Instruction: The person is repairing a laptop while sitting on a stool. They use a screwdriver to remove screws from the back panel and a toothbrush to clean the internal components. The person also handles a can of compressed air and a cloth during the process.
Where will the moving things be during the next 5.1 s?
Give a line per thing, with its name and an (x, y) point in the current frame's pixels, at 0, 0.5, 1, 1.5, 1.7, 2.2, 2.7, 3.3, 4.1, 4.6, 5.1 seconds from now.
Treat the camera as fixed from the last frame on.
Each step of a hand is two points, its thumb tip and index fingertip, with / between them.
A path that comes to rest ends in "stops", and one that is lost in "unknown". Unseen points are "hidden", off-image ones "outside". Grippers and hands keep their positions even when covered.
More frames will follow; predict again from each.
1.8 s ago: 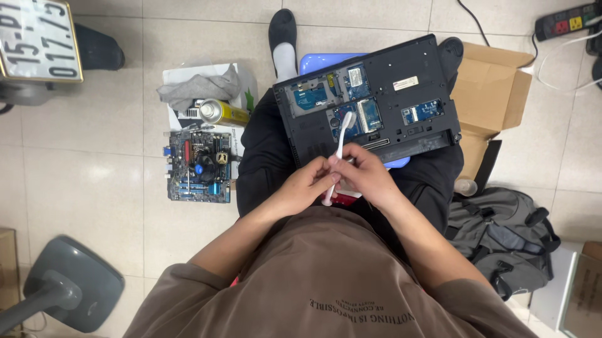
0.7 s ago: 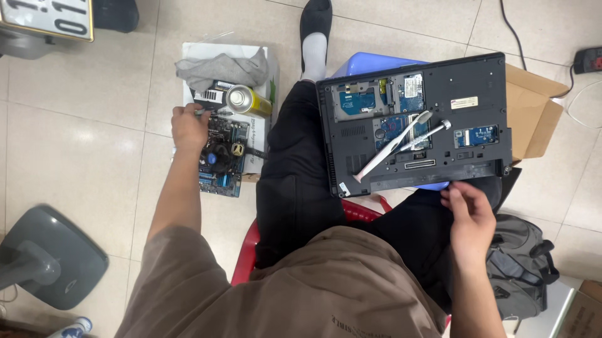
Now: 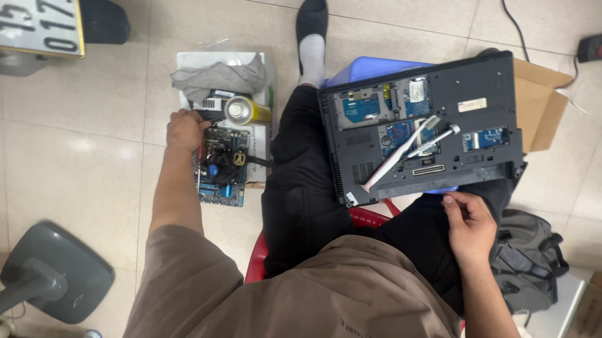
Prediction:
black tweezers: hidden hidden (396, 185) (430, 159) (432, 159) (426, 170) (422, 173) (442, 150) (417, 113) (419, 112) (415, 110)
yellow spray can: (248, 112) (248, 112) (248, 112) (254, 109) (255, 83) (248, 51) (251, 61) (255, 73) stops
left hand: (210, 124)/(201, 124) (241, 176)/(240, 180) (350, 169)/(338, 148) (253, 112)/(240, 91) (260, 91)/(241, 64) (249, 59)/(241, 29) (252, 63)/(244, 33) (280, 62)/(257, 25) (322, 129)/(310, 122) stops
right hand: (450, 197)/(450, 193) (436, 201)/(433, 194) (399, 188)/(399, 180) (424, 161)/(427, 150) (432, 164)/(433, 151) (429, 174)/(428, 163) (423, 176)/(423, 164) (438, 153)/(443, 143) (416, 111)/(418, 108) (423, 107)/(421, 106) (414, 110)/(415, 107)

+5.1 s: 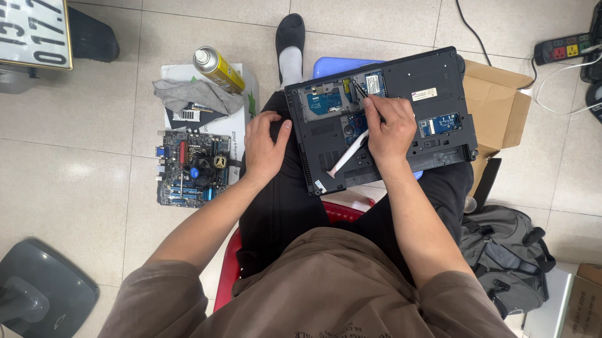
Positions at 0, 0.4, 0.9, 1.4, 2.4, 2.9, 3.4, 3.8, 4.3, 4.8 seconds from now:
black tweezers: (368, 99) (368, 99) (372, 100) (370, 99) (370, 103) (374, 129) (377, 139) (394, 147) (406, 144) (401, 145)
left hand: (289, 122)/(280, 119) (289, 121)/(280, 118) (289, 121)/(280, 119) (290, 122)/(280, 120) (286, 120)/(276, 115) (342, 127)/(339, 111) (348, 131)/(350, 128) (285, 118)/(285, 114) (205, 113)/(205, 115) (198, 117)/(201, 116)
right hand: (367, 98)/(368, 96) (366, 99)/(367, 97) (375, 95)/(374, 93) (372, 95)/(372, 94) (374, 102)/(373, 100) (386, 130)/(381, 128) (390, 138)/(383, 137) (413, 148)/(407, 146) stops

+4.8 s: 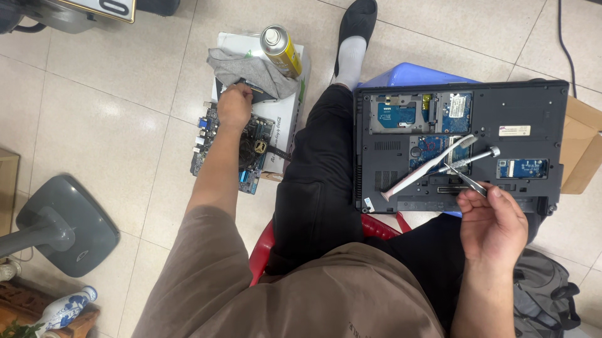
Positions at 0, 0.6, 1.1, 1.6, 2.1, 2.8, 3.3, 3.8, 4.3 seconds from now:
black tweezers: (473, 184) (480, 195) (490, 187) (505, 198) (521, 196) (494, 134) (497, 132) (496, 128) (495, 126)
left hand: (248, 95)/(250, 95) (305, 139)/(304, 134) (413, 120)/(403, 99) (431, 99)/(427, 80) (438, 107)/(437, 89) stops
right hand: (492, 190)/(484, 187) (509, 204)/(493, 194) (495, 198)/(495, 186) (505, 201)/(509, 197) (514, 189)/(519, 190) (493, 133)/(493, 135) (485, 127)/(485, 130) (487, 124)/(487, 128) (483, 118)/(477, 117)

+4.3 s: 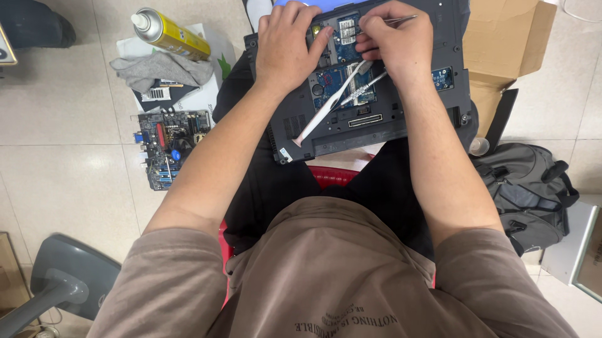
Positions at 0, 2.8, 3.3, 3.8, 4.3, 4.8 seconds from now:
black tweezers: (381, 24) (370, 58) (366, 59) (425, 84) (459, 194) (456, 212)
right hand: (367, 21)/(360, 23) (356, 50)/(351, 47) (355, 52)/(348, 49) (408, 78)/(418, 65) (439, 189)/(454, 178) (437, 204)/(450, 199)

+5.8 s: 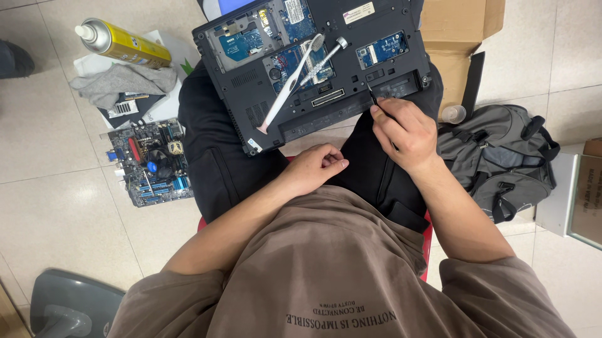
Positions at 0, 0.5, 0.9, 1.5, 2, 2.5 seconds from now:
black tweezers: (375, 100) (373, 100) (372, 100) (377, 101) (411, 101) (411, 101)
right hand: (372, 114)/(372, 111) (368, 113)/(370, 114) (370, 111)/(372, 115) (374, 111)/(377, 113) (400, 96)/(403, 93) (398, 96)/(402, 92)

